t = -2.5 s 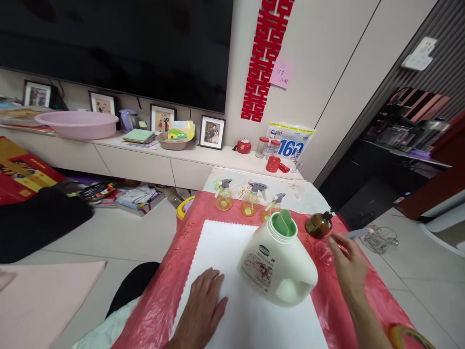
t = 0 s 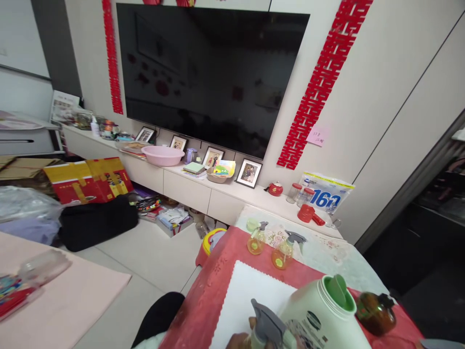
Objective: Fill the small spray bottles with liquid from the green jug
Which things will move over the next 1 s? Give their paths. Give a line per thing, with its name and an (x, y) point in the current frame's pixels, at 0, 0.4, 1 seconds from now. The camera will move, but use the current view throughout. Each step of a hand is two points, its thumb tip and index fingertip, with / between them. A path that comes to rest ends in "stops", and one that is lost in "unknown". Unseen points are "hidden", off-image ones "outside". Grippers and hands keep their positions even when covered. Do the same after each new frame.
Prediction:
grey trigger spray head: hidden (269, 316) (255, 261)

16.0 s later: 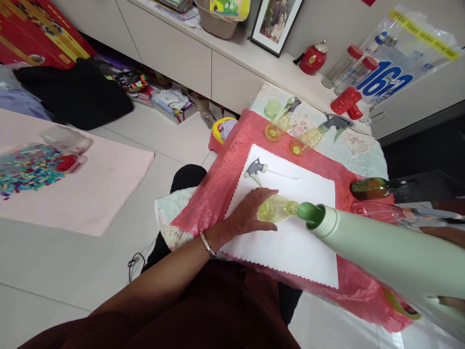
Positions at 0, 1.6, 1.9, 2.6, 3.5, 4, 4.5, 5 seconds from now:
green detergent jug: hidden (350, 204) (385, 208) stops
yellow spray bottle: (275, 208) (266, 206) (267, 207) (268, 206) (269, 206) (267, 207) stops
grey trigger spray head: (256, 170) (256, 170) (256, 170) (312, 140) (336, 195) (309, 205) (303, 201) (293, 198)
left hand: (280, 234)/(279, 191) (271, 224)/(267, 191) (269, 225)/(267, 191) (271, 226)/(269, 191) (272, 226)/(269, 190) (271, 224)/(269, 191) (270, 219)/(270, 192) unknown

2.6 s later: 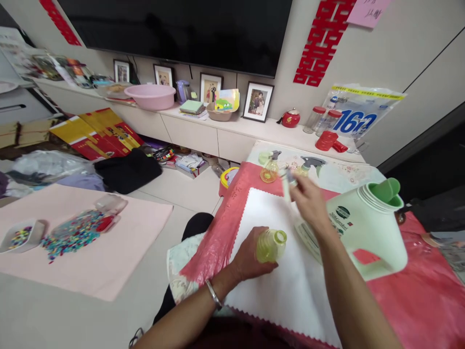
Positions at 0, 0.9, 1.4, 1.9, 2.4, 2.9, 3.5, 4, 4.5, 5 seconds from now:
grey trigger spray head: (288, 180) (309, 224) (294, 237) (289, 234) (278, 232) (279, 222) (285, 224) (291, 228) (288, 234) (277, 232)
right hand: (288, 186)/(285, 179) (292, 231)/(292, 216) (282, 241)/(278, 230) (280, 241)/(277, 226) (281, 242)/(275, 223) (281, 242)/(275, 226) (282, 239)/(278, 227) (275, 239)/(278, 224) (278, 242)/(276, 228) (278, 244)/(275, 225)

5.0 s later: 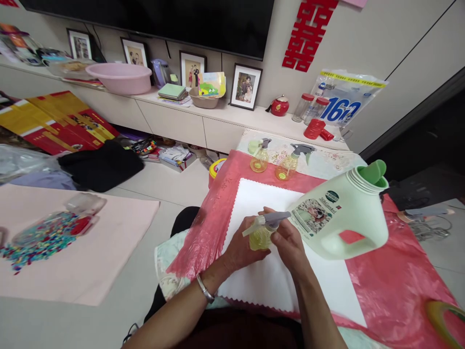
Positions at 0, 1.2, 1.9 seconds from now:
yellow spray bottle: (259, 237) (260, 237) (398, 278)
grey trigger spray head: (269, 220) (276, 217) outside
left hand: (268, 251)/(267, 222) (268, 255)/(258, 217) (262, 247)/(265, 229)
right hand: (270, 232)/(267, 214) (270, 230)/(269, 223) (455, 276)/outside

